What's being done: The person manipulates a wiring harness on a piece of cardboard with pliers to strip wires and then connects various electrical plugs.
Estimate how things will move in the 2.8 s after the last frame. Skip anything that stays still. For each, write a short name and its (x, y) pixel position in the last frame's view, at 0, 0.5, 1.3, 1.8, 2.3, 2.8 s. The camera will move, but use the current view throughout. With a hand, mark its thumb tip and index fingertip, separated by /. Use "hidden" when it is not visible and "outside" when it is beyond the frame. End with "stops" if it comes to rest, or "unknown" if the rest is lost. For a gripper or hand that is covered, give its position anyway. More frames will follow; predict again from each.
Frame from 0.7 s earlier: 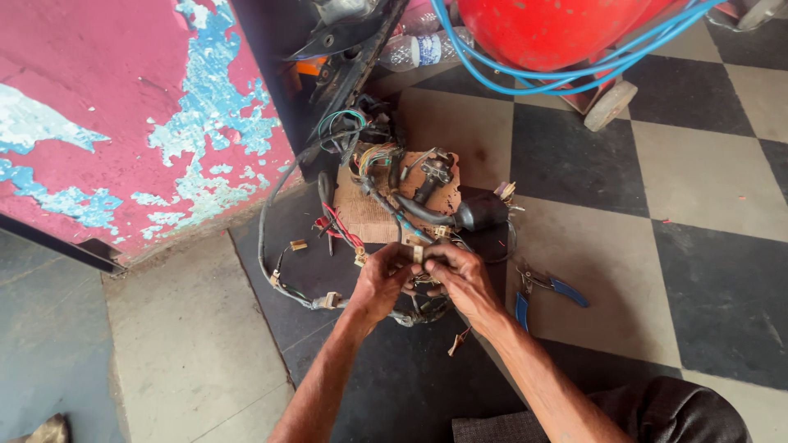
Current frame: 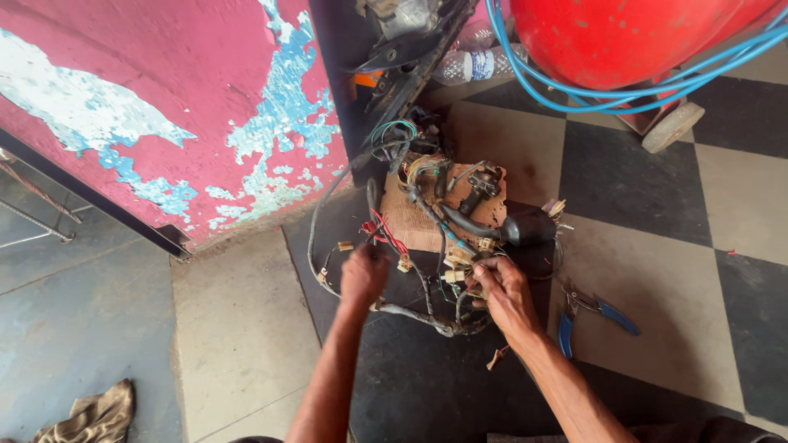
left hand: (385, 253)/(375, 248) (403, 254)/(397, 245) (411, 241)/(413, 231) (435, 268)/(430, 233) (315, 259)/(312, 252) (334, 260)/(328, 255)

